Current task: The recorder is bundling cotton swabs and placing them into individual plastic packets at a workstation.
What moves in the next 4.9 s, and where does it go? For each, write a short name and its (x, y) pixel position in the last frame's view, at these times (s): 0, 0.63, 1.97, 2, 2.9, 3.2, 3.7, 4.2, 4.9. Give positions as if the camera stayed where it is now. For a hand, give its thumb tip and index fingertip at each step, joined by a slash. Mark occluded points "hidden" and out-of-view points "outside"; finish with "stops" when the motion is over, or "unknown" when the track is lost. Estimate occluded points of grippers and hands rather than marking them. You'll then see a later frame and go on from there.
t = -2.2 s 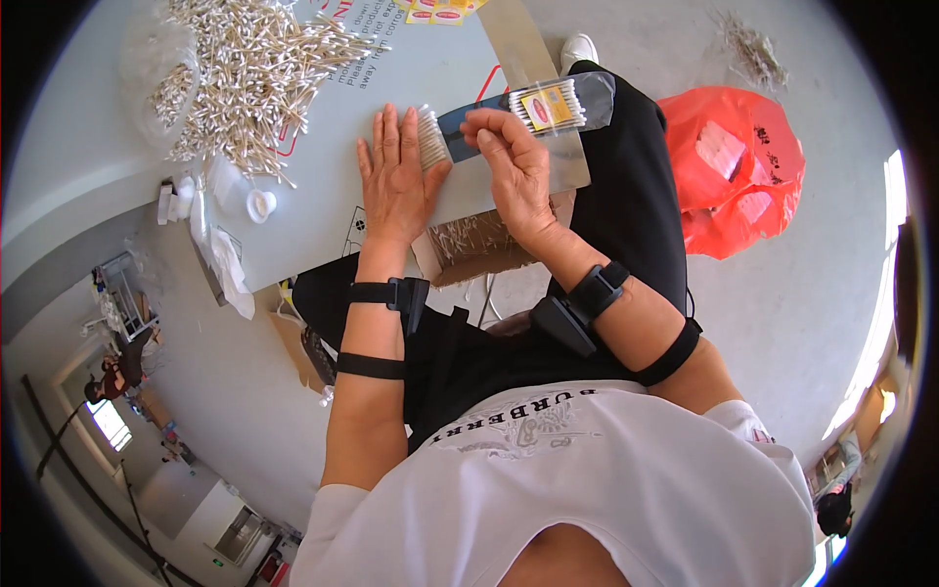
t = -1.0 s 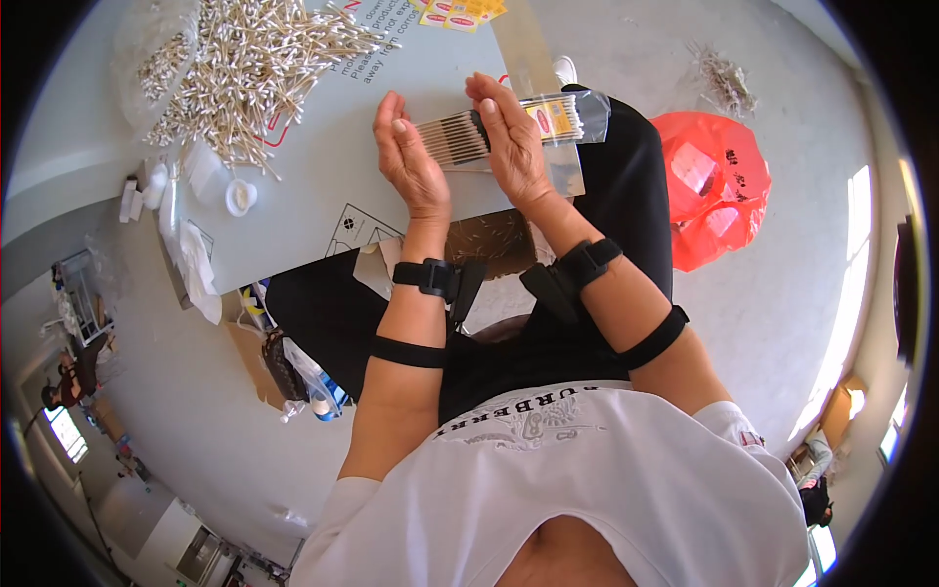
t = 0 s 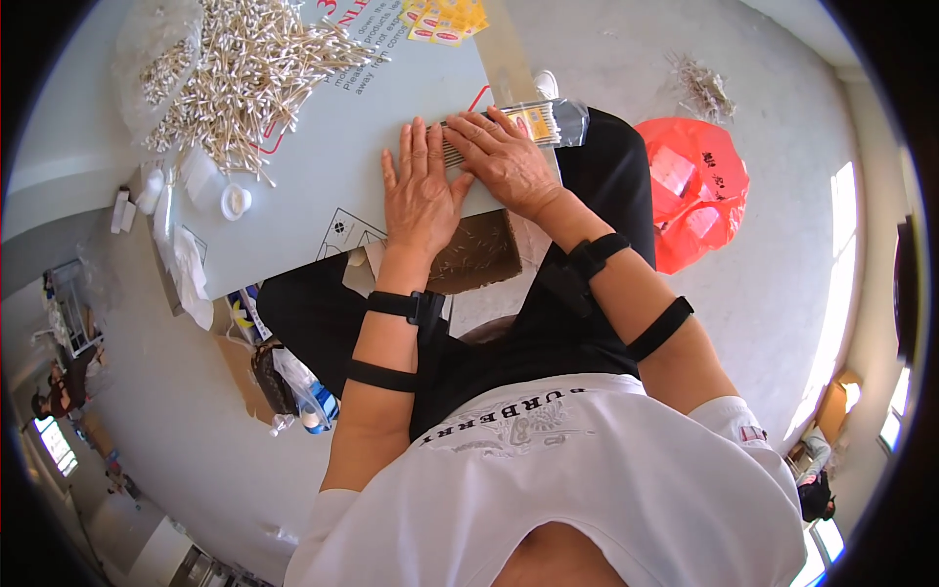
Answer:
clear swab packet with yellow label: (537, 123) hidden (532, 120) (531, 121) (518, 113) stops
bundle of cotton swabs: (450, 148) (493, 133) hidden hidden hidden hidden hidden hidden hidden
left hand: (467, 172)/(431, 126) (514, 160)/(480, 109) (483, 113)/(470, 88) (479, 113)/(465, 89) (327, 115)/(306, 80) (308, 88)/(298, 60) (360, 123)/(365, 95) (373, 149)/(347, 113) (391, 153)/(388, 130)

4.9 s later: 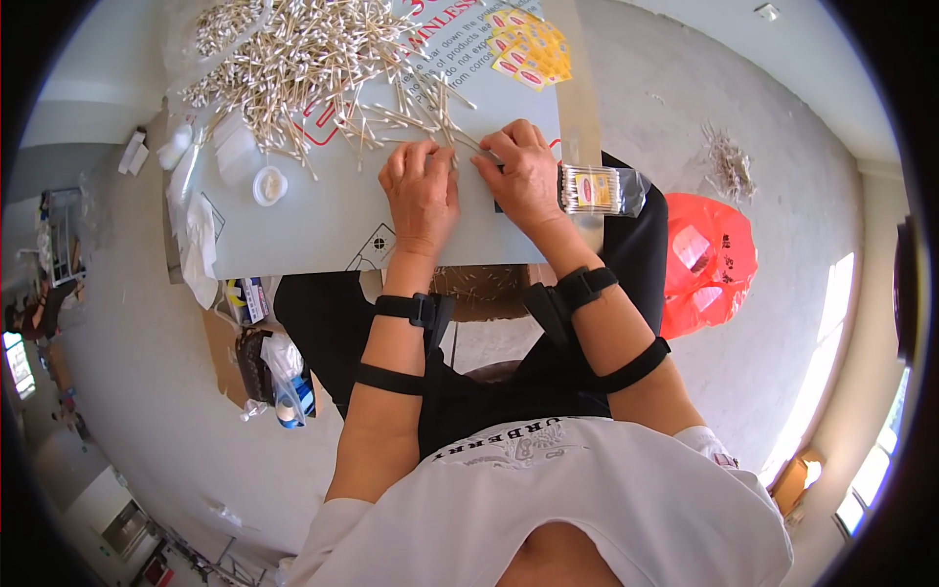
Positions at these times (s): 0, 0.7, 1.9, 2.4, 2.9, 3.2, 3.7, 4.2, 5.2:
left hand: (447, 176)/(451, 153) (434, 158)/(423, 155) (464, 209)/(460, 189) (477, 214)/(477, 199) (466, 205)/(460, 183) (400, 153)/(402, 133) (420, 151)/(419, 134) (414, 156)/(414, 134) (393, 127)/(400, 112)
right hand: (486, 158)/(493, 154) (474, 140)/(489, 135) (484, 171)/(486, 165) (487, 119)/(504, 100) (490, 148)/(497, 147) (484, 176)/(490, 173) (436, 116)/(442, 115) (484, 148)/(487, 147) (433, 138)/(442, 133)

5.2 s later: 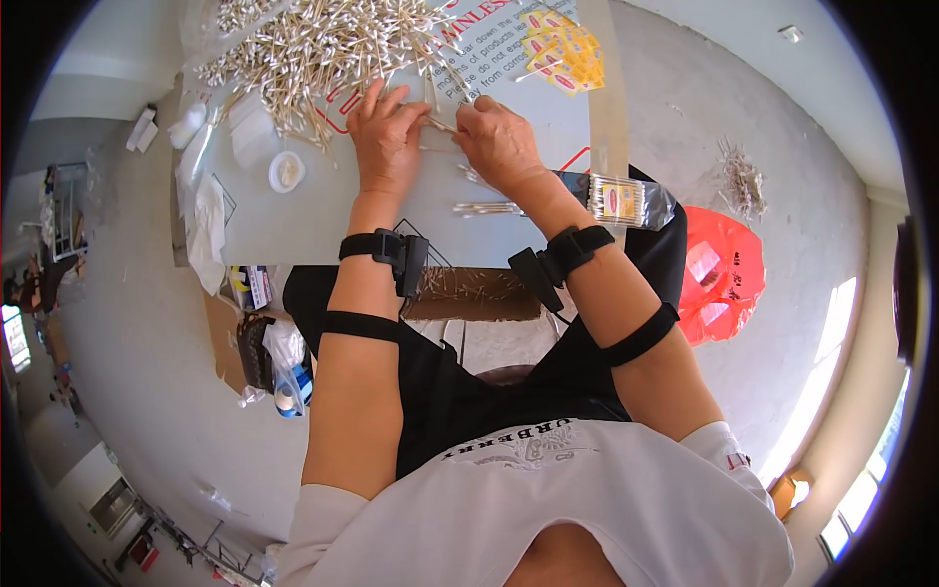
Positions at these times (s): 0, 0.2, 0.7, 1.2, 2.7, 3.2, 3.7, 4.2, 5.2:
bundle of cotton swabs: (487, 204) (487, 204) (487, 204) (517, 182) (508, 171) (509, 177) (515, 177) stops
left hand: (417, 120)/(426, 105) (388, 115)/(390, 106) (451, 149)/(453, 137) (528, 205)/(510, 142) (474, 136)/(478, 133) (507, 211)/(506, 206) (503, 193)/(505, 187) (504, 200)/(508, 193) (508, 174)/(504, 144)
right hand: (459, 135)/(468, 130) (466, 136)/(474, 132) (492, 138)/(499, 135) (554, 174)/(549, 157) (559, 147)/(547, 128) (566, 147)/(551, 131) (565, 146)/(549, 132) (565, 146)/(548, 132) (553, 154)/(545, 135)

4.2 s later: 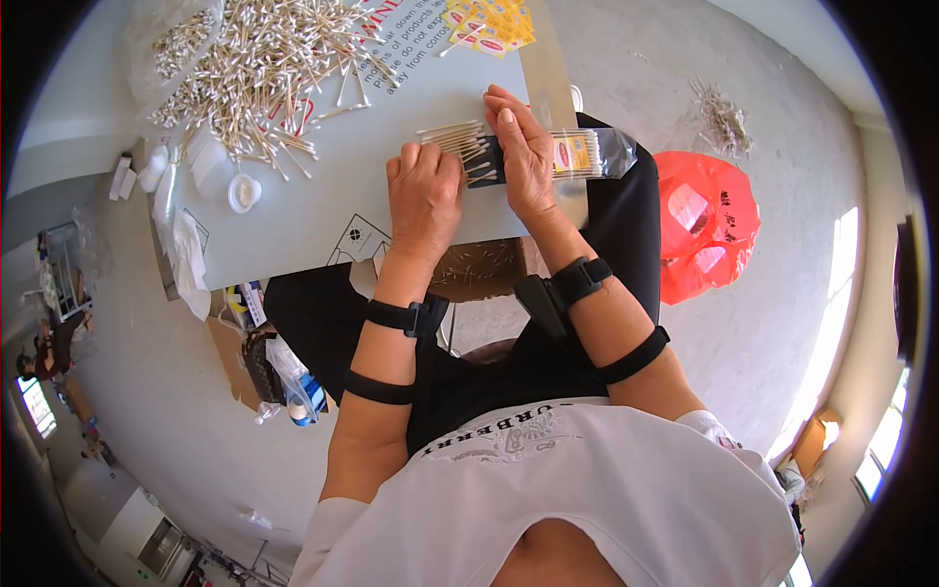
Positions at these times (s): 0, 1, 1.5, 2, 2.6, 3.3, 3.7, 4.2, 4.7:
clear swab packet with yellow label: (578, 153) (578, 153) (578, 153) (578, 153) (578, 153) (562, 154) (554, 155) (564, 153) (571, 153)
left hand: (455, 176)/(455, 169) (449, 150)/(440, 121) (484, 194)/(447, 133) (437, 133)/(415, 102) (484, 193)/(456, 137) unknown
right hand: (504, 109)/(486, 99) (492, 120)/(482, 103) (505, 179)/(502, 172) (488, 133)/(491, 104) (492, 178)/(480, 141) unknown

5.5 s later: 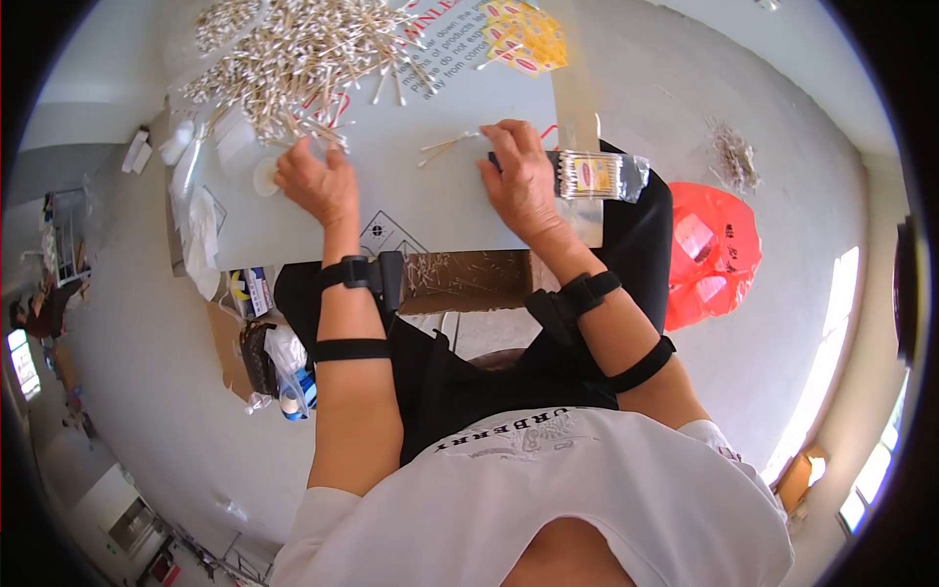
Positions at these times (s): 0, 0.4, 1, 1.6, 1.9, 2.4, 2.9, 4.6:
clear swab packet with yellow label: (594, 175) (585, 175) (585, 175) (584, 175) (588, 177) (600, 179) (613, 187) (591, 172)
left hand: (330, 147)/(312, 137) (501, 189)/(506, 169) (544, 188)/(550, 161) (578, 198)/(556, 144) (570, 205)/(558, 154) (554, 186)/(557, 174) (548, 179)/(548, 158) (572, 203)/(559, 138)
right hand: (486, 171)/(482, 140) (605, 152)/(617, 132) (610, 147)/(592, 138) (608, 148)/(592, 139) (612, 148)/(592, 137) (625, 149)/(600, 141) (629, 154)/(611, 146) (618, 162)/(607, 165)

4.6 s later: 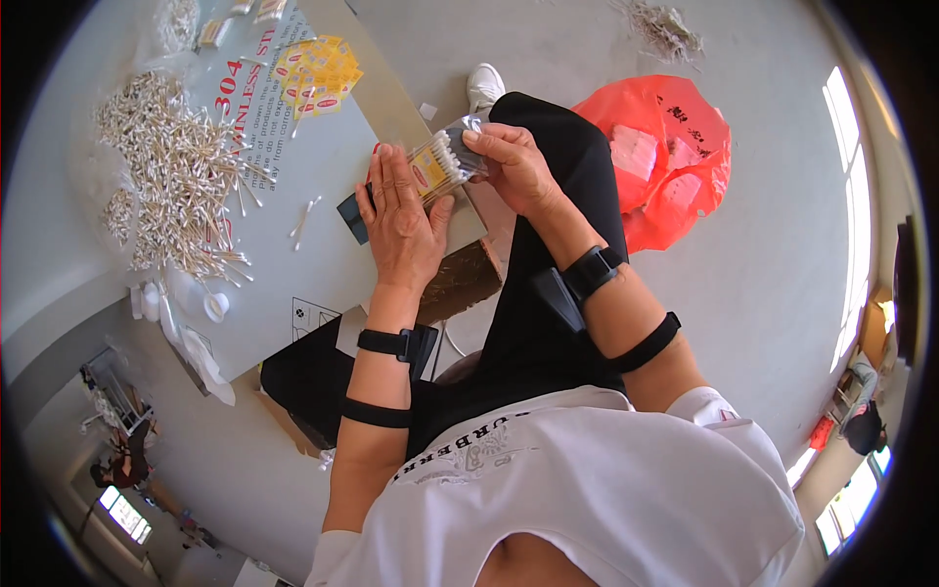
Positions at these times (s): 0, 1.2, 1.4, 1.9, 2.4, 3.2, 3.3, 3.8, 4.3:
clear swab packet with yellow label: (440, 163) (415, 170) (441, 163) (448, 163) (489, 147) (523, 134) (531, 135) (543, 131) (519, 142)
left hand: (452, 196)/(397, 146) (451, 186)/(387, 130) (456, 192)/(404, 131) (424, 213)/(399, 184) (454, 215)/(433, 179) (509, 236)/(469, 178) (497, 230)/(467, 183) (484, 205)/(469, 181) (478, 194)/(459, 170)
right hand: (466, 132)/(458, 142) (454, 134)/(424, 165) (472, 119)/(450, 126) (455, 125)/(467, 127) (482, 110)/(470, 135) (493, 107)/(475, 134) (503, 106)/(483, 131) (508, 105)/(487, 128) (494, 109)/(478, 137)

